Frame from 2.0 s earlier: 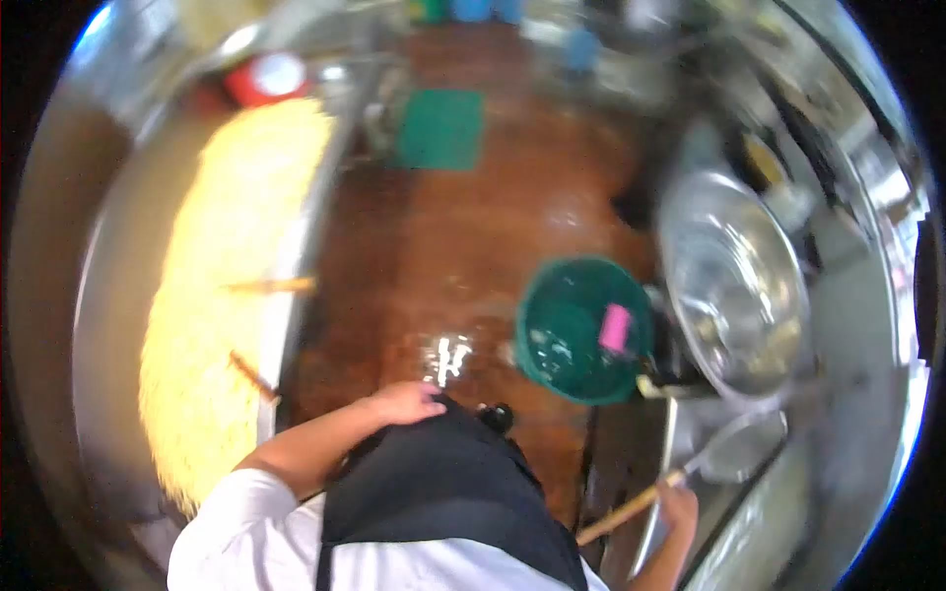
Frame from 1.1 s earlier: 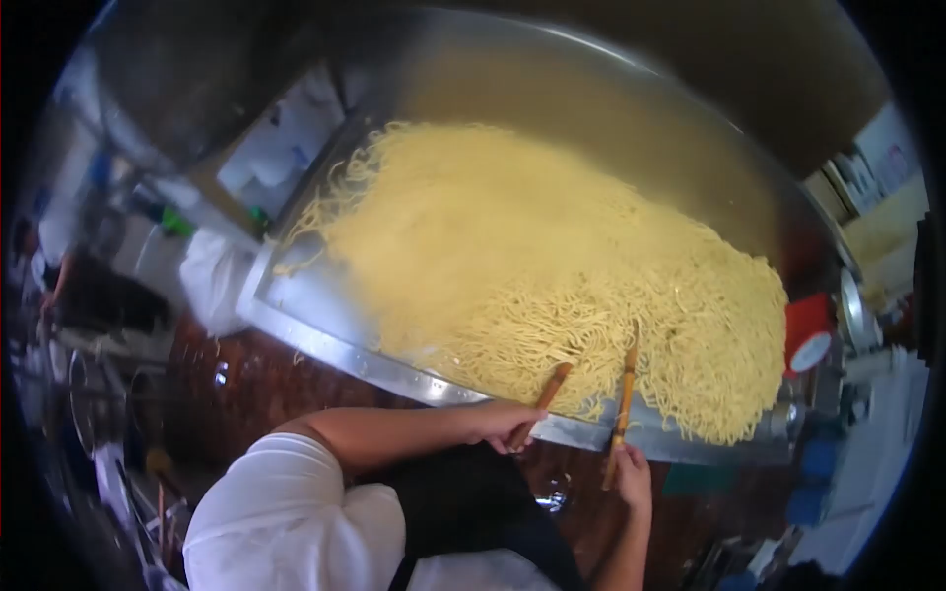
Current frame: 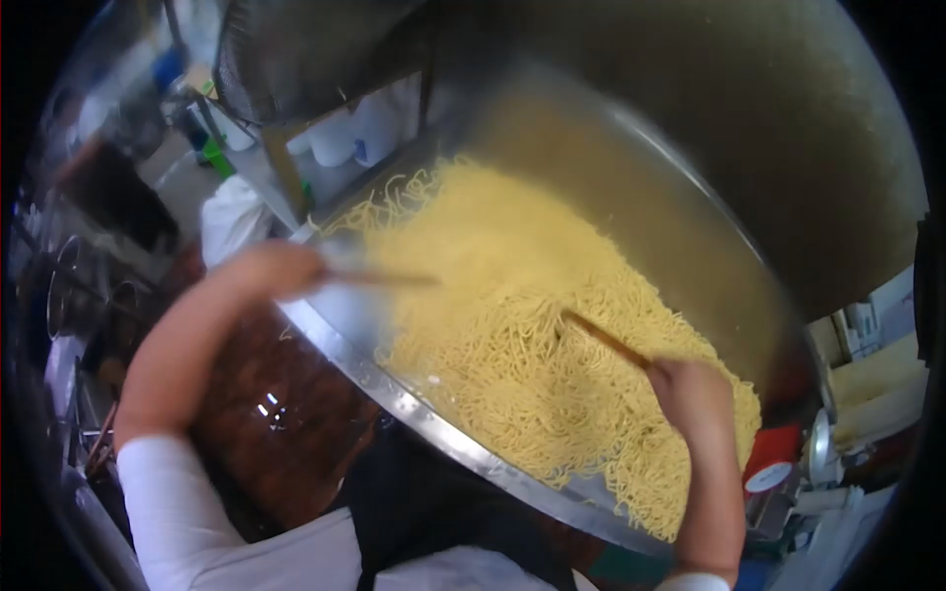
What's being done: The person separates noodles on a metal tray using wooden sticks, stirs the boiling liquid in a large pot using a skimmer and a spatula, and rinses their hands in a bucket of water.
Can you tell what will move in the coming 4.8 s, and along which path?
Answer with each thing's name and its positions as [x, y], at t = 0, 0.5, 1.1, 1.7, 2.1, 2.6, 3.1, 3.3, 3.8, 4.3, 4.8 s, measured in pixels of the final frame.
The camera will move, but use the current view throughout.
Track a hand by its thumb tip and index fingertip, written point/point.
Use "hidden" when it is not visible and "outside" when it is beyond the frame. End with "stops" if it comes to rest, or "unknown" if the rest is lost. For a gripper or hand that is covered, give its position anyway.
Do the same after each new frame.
plain brown wooden stick: [370, 278] [351, 302] [399, 245] [375, 248] [380, 255] [387, 264] [483, 295] [442, 239] [516, 330] [425, 274] [386, 306]
yellowish bamboo stick with dark rings: [613, 344] [648, 413] [605, 390] [567, 387] [679, 343] [580, 281] [584, 385] [519, 327] [658, 415] [599, 328] [515, 338]
pile of yellow noodles: [554, 332] [546, 330] [556, 328] [569, 342] [557, 338] [535, 333] [545, 330] [561, 330] [553, 328] [531, 336] [519, 327]
left hand: [316, 290]/[311, 283] [266, 318]/[263, 316] [379, 263]/[373, 258] [296, 274]/[302, 255] [507, 316]/[521, 313] [292, 272]/[309, 262] [442, 303]/[443, 297] [393, 261]/[391, 248] [485, 337]/[500, 338] [369, 268]/[367, 261] [341, 299]/[334, 292]
right hand: [658, 369]/[662, 373] [730, 455]/[723, 460] [678, 466]/[679, 453] [612, 445]/[613, 430] [740, 418]/[742, 405] [634, 314]/[640, 315] [608, 417]/[616, 411] [527, 350]/[537, 341] [722, 499]/[733, 478] [634, 378]/[636, 367] [529, 376]/[536, 352]

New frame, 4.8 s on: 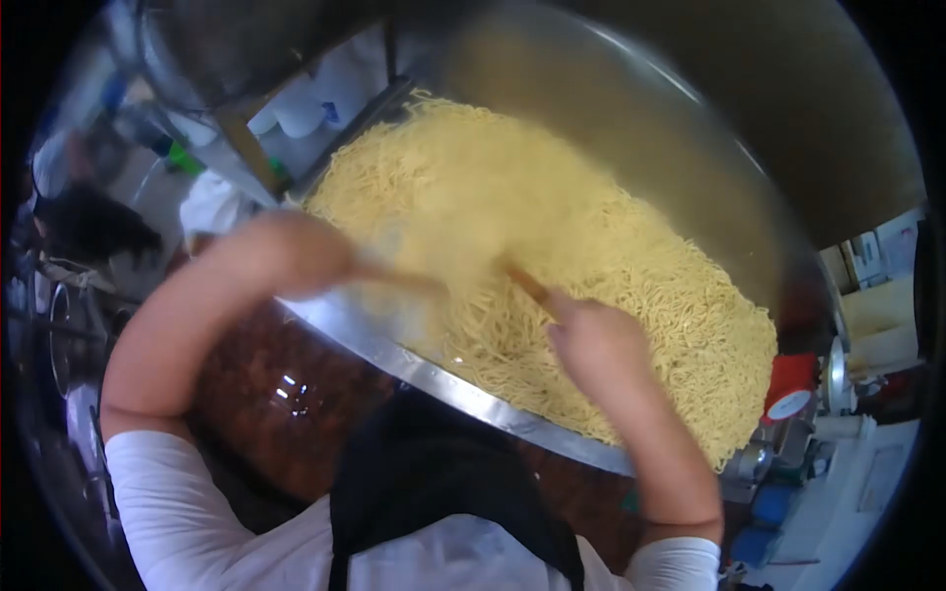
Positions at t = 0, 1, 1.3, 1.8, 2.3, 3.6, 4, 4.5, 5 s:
plain brown wooden stick: [387, 276] [560, 239] [592, 266] [632, 302] [588, 322] [531, 441] [449, 296] [336, 317] [699, 349]
yellowish bamboo stick with dark rings: [535, 290] [736, 378] [770, 442] [724, 393] [709, 384] [768, 435] [612, 359] [720, 404] [752, 426]
pile of yellow noodles: [532, 273] [698, 337] [678, 325] [685, 331] [637, 327] [715, 428] [617, 340] [691, 353] [758, 398]
left hand: [336, 282]/[327, 275] [503, 242]/[490, 223] [688, 306]/[680, 300] [616, 314]/[600, 299] [573, 331]/[561, 321] [482, 496]/[462, 469] [435, 329]/[421, 316] [265, 411]/[271, 400] [679, 388]/[661, 376]
right hand: [559, 332]/[561, 304] [775, 468]/[787, 440] [791, 508]/[795, 494] [731, 431]/[735, 413] [711, 420]/[715, 395] [819, 479]/[825, 455] [660, 394]/[633, 369] [763, 464]/[766, 437] [763, 467]/[767, 447]

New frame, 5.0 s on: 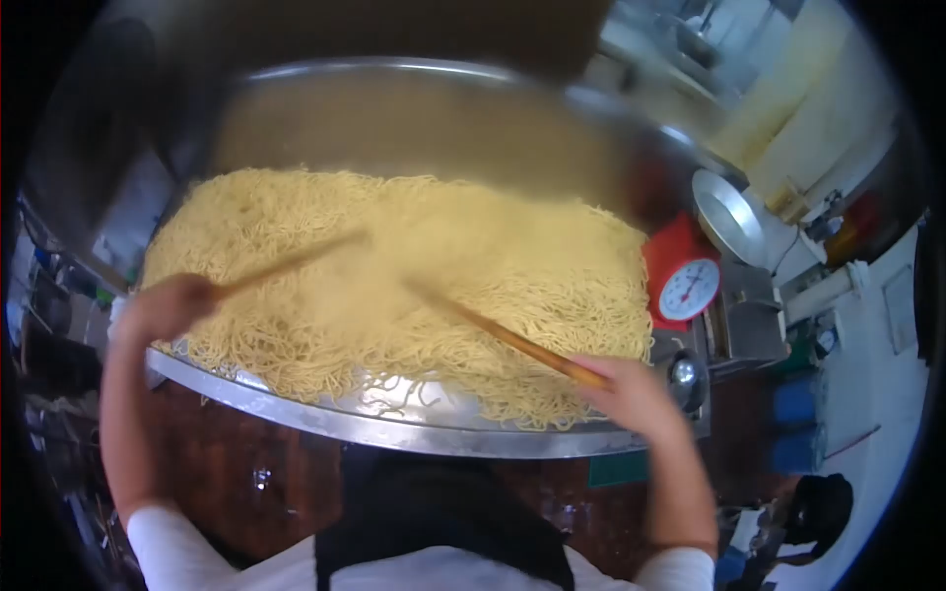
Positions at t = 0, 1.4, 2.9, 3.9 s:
plain brown wooden stick: [281, 267] [364, 367] [391, 340] [502, 272]
yellowish bamboo stick with dark rings: [510, 338] [506, 328] [641, 290] [599, 272]
pile of yellow noodles: [406, 288] [439, 312] [456, 272] [454, 292]
left hand: [210, 305]/[211, 302] [330, 410]/[317, 403] [332, 372]/[318, 369] [500, 285]/[488, 283]
right hand: [585, 394]/[579, 361] [543, 346]/[531, 334] [685, 318]/[675, 300] [613, 296]/[610, 283]

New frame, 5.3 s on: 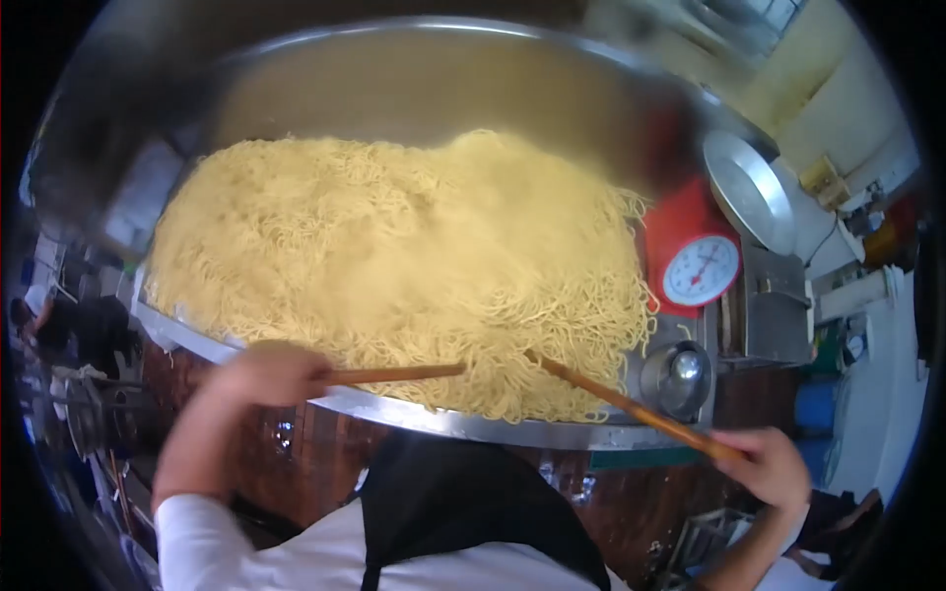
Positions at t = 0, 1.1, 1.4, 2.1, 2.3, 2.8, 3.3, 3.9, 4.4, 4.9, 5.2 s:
plain brown wooden stick: [381, 374] [223, 339] [354, 324] [222, 376] [205, 373] [490, 349] [449, 414] hidden hidden hidden hidden
yellowish bamboo stick with dark rings: [636, 409] [590, 304] [433, 281] [395, 358] [544, 393] [566, 361] [512, 388] hidden hidden hidden hidden
pile of yellow noodles: [414, 266] [259, 260] [278, 259] [333, 293] [346, 327] [321, 355] [245, 568] stops
left hand: [330, 394]/[325, 382] [169, 392]/[176, 387] [321, 348]/[319, 338] [196, 423]/[190, 412] [170, 457]/[167, 444] [494, 382]/[478, 371] [340, 502]/[328, 486] [243, 533]/[246, 529] [238, 563]/[251, 555] [209, 580]/[211, 577] [168, 559]/[170, 557]
right hand: [721, 467]/[719, 438] [716, 377]/[707, 345] [460, 330]/[473, 296] [434, 394]/[436, 375] [648, 453]/[644, 425] [568, 405]/[578, 378] [493, 412]/[508, 371] [238, 489]/[229, 468] [199, 506]/[196, 497] [159, 468]/[163, 466] [153, 511]/[162, 511]

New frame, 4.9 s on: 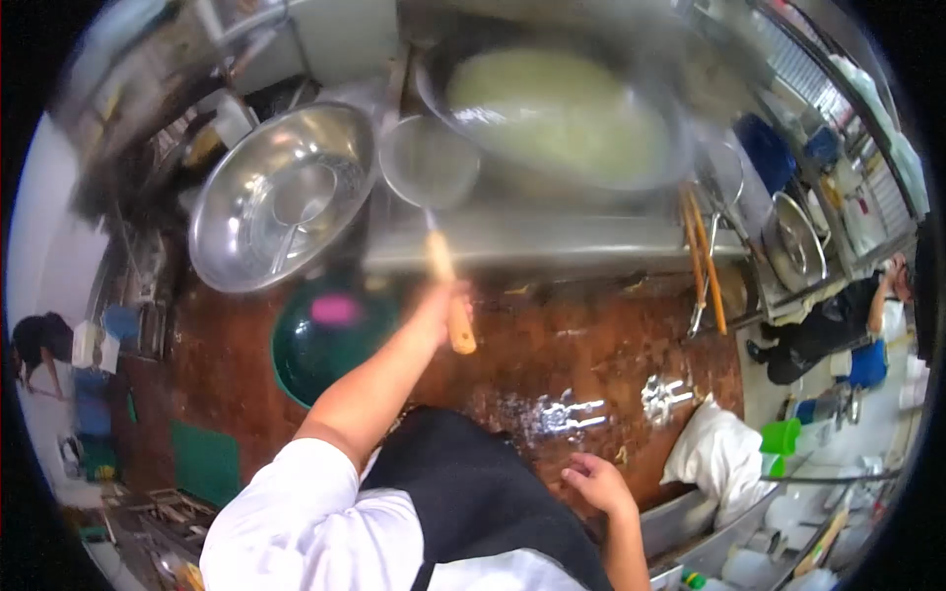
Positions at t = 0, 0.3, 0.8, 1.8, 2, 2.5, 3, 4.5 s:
mesh skimmer with wooden handle: [432, 222] [445, 243] [498, 176] [673, 62] [671, 83] [605, 122] [562, 149] [546, 121]
left hand: [466, 284]/[466, 292] [520, 315]/[520, 317] [547, 344]/[551, 309] [377, 387]/[380, 397] [415, 385]/[415, 396] [428, 377]/[431, 387] [401, 385]/[402, 395] [383, 373]/[386, 387]
right hand: [565, 475]/[573, 458] [565, 404]/[563, 389] [522, 371]/[517, 359] [678, 120]/[682, 123] [686, 128]/[689, 129] [636, 164]/[637, 163] [617, 181]/[609, 186] [601, 229]/[603, 220]

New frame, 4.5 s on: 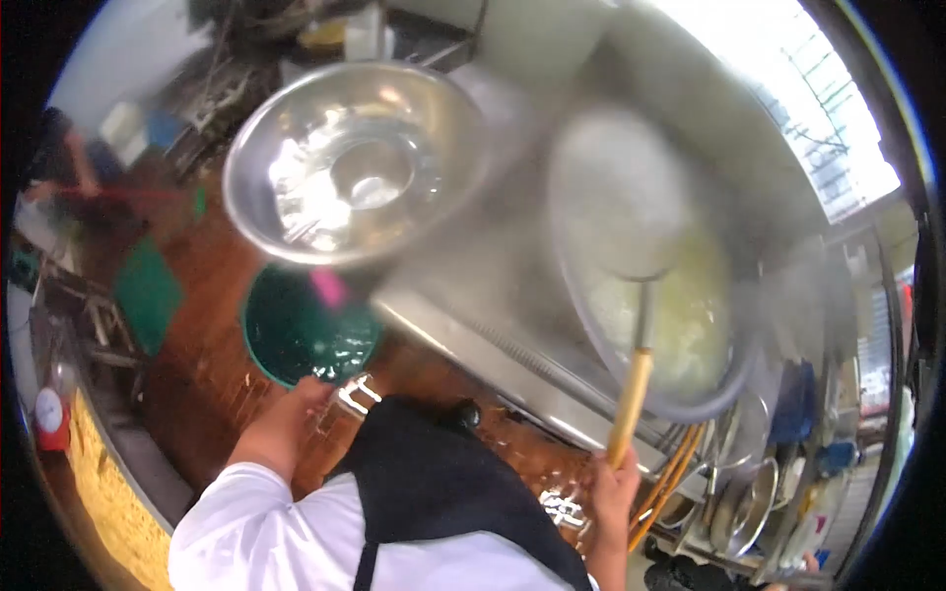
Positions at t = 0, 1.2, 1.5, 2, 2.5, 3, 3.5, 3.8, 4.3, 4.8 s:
mesh skimmer with wooden handle: [646, 303] [679, 266] [652, 287] [636, 324] [604, 344] [622, 334] [771, 334] [722, 339] [679, 384] [646, 368]
left hand: [333, 387]/[328, 398] [351, 414]/[347, 422] [341, 404]/[335, 411] [343, 390]/[336, 400] [339, 389]/[335, 392] [351, 382]/[344, 386] [366, 383]/[361, 389] [359, 411]/[354, 418] [371, 391]/[363, 397] [345, 390]/[338, 398]
right hand: [597, 457]/[607, 448] [662, 314]/[662, 316] [642, 348]/[636, 343] [611, 449]/[605, 431] [550, 492]/[563, 472] [582, 475]/[594, 458] [737, 393]/[741, 390] [705, 406]/[704, 405] [674, 452]/[668, 448] [615, 492]/[610, 479]

